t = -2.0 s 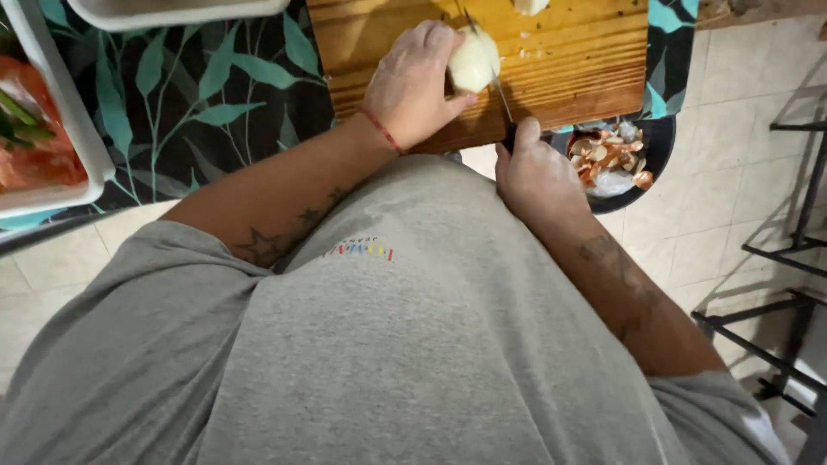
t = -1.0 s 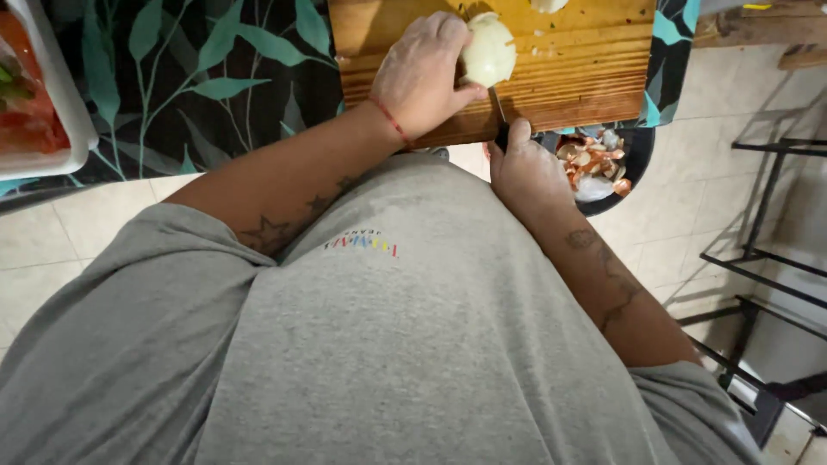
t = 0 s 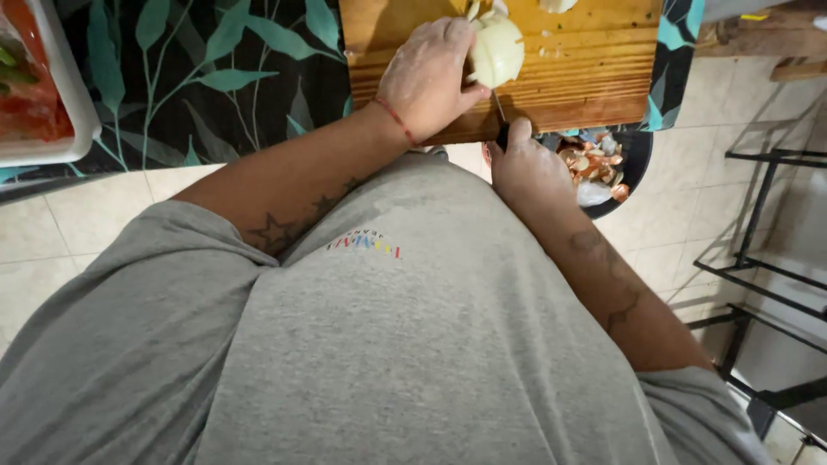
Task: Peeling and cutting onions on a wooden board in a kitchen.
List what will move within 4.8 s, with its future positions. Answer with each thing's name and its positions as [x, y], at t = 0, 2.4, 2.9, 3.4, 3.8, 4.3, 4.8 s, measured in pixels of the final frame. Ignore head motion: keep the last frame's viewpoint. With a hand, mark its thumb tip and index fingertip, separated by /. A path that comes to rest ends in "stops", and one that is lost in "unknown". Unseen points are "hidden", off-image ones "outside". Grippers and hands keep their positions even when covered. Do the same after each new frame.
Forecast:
black-handled kitchen knife: [499, 108] [599, 97] [561, 48] [559, 40] [561, 43] stops
small onion bits: hidden [217, 62] [217, 62] [93, 17] outside outside outside
right hand: [490, 145]/[520, 140] [576, 147]/[595, 139] [546, 119]/[569, 102] [542, 112]/[561, 97] [542, 115]/[562, 105] stops

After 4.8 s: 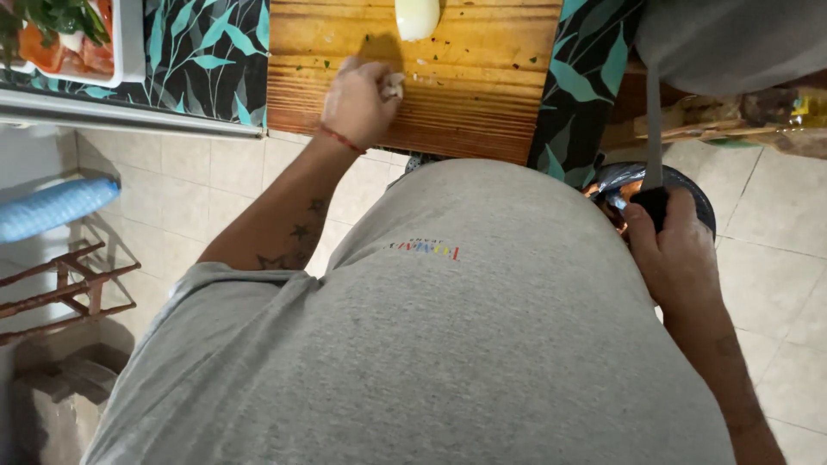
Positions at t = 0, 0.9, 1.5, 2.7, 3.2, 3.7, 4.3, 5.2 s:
black-handled kitchen knife: [654, 149] [667, 158] [663, 159] [671, 167] [650, 163] [637, 151] [648, 165] [641, 175]
small onion bits: [392, 87] [425, 80] [447, 65] hidden hidden hidden hidden hidden
left hand: [394, 94]/[385, 75] [417, 100]/[406, 52] [419, 67]/[422, 57] unknown
right hand: [633, 206]/[654, 201] [642, 210]/[663, 205] [640, 213]/[657, 212] [648, 221]/[666, 214] [631, 218]/[652, 205] [619, 210]/[642, 204] [626, 218]/[647, 211] [618, 227]/[642, 218]

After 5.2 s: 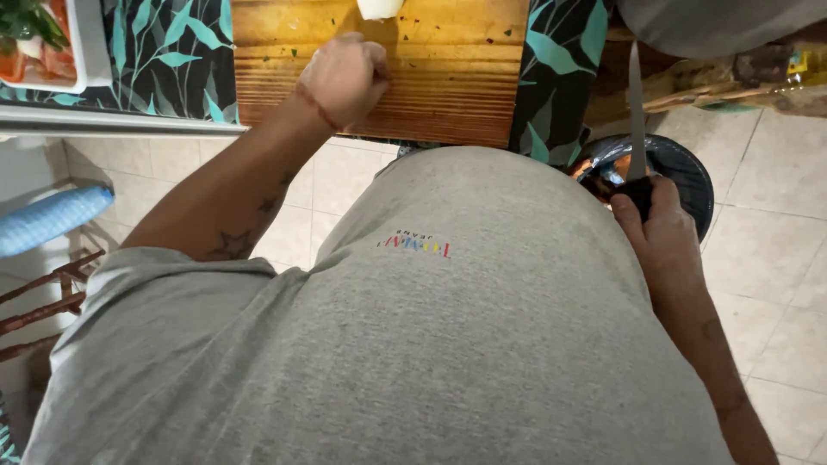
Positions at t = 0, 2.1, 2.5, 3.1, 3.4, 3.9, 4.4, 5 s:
black-handled kitchen knife: [638, 139] [671, 158] [658, 167] [595, 164] [587, 163] [595, 172] [607, 167] [607, 160]
peeled onion half: [379, 8] hidden [462, 9] [540, 80] [573, 109] [587, 119] stops
right hand: [617, 197]/[642, 185] [646, 217]/[665, 220] [637, 224]/[656, 215] [601, 221]/[627, 205] [593, 208]/[620, 201] [598, 206]/[628, 202] [604, 202]/[636, 199] [607, 194]/[636, 191]

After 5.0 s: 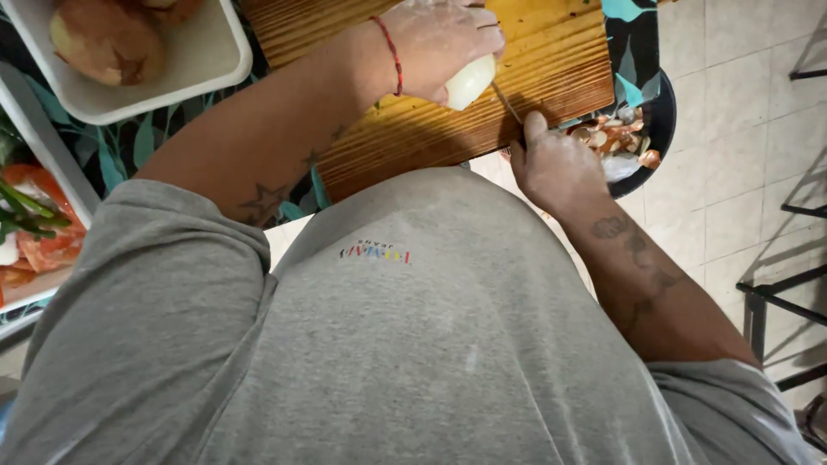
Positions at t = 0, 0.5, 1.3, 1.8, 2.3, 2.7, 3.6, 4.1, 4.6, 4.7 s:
black-handled kitchen knife: [508, 107] [506, 98] [504, 125] [493, 108] [496, 119] [494, 122] [505, 100] [507, 92] [482, 102] [478, 107]
peeled onion half: [469, 81] [460, 85] [465, 81] [475, 71] [471, 77] [475, 74] [457, 66] [458, 67] [456, 64] [456, 56]
left hand: [447, 94]/[491, 56] [438, 102]/[494, 54] [446, 100]/[493, 59] [453, 92]/[496, 54] [453, 99]/[485, 66] [451, 100]/[482, 82] [464, 103]/[451, 32] [459, 102]/[444, 38] stops
right hand: [514, 141]/[540, 132] [512, 136]/[538, 128] [529, 179]/[551, 157] [510, 157]/[532, 147] [503, 152]/[530, 143] [500, 152]/[525, 143] [512, 161]/[538, 145] [503, 151]/[527, 136] [481, 147]/[506, 137] [478, 148]/[502, 137]

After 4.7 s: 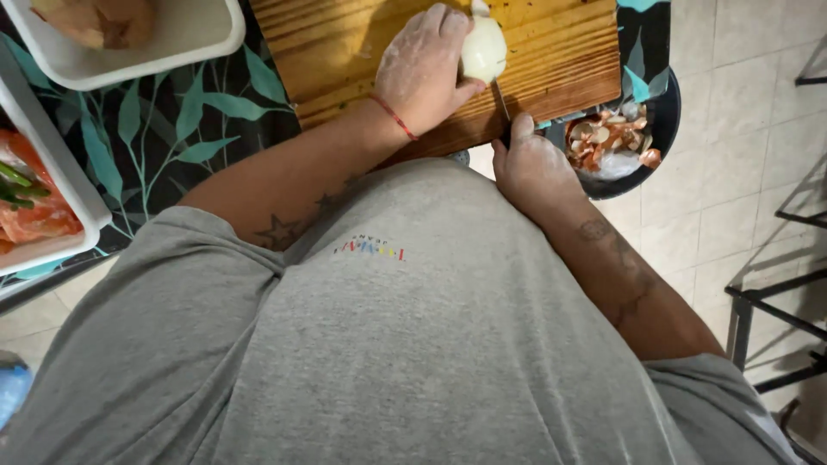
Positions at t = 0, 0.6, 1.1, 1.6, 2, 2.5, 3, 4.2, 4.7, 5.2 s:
black-handled kitchen knife: [501, 103] [500, 83] [497, 90] [492, 96] [492, 111] [504, 106] [533, 117] [601, 114] [592, 125] [643, 76]
peeled onion half: [483, 49] [484, 50] [481, 52] [486, 39] [484, 50] [492, 47] [469, 68] hidden hidden hidden
left hand: [482, 91]/[468, 33] [477, 91]/[462, 30] [474, 82]/[461, 27] [476, 78]/[459, 30] [474, 72]/[455, 29] [477, 76]/[461, 24] [499, 35]/[467, 11] unknown
right hand: [498, 146]/[524, 136] [496, 146]/[526, 137] [493, 142]/[523, 133] [486, 138]/[515, 129] [489, 150]/[519, 143] [508, 171]/[540, 159] [528, 179]/[557, 174] [587, 179]/[611, 170] [578, 178]/[594, 180] [618, 140]/[633, 147]

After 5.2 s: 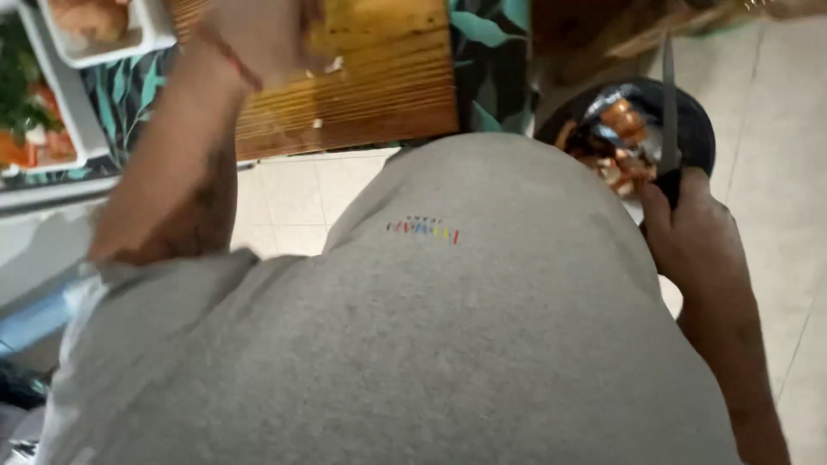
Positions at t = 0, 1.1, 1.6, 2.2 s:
black-handled kitchen knife: [669, 129] [610, 137] [616, 130] [604, 141]
small onion bits: [329, 67] [353, 96] [344, 84] hidden
left hand: [327, 58]/[316, 27] [357, 97]/[359, 91] [343, 58]/[341, 62] [356, 34]/[353, 22]
right hand: [648, 187]/[669, 195] [598, 190]/[629, 198] [605, 189]/[635, 192] [593, 198]/[620, 198]

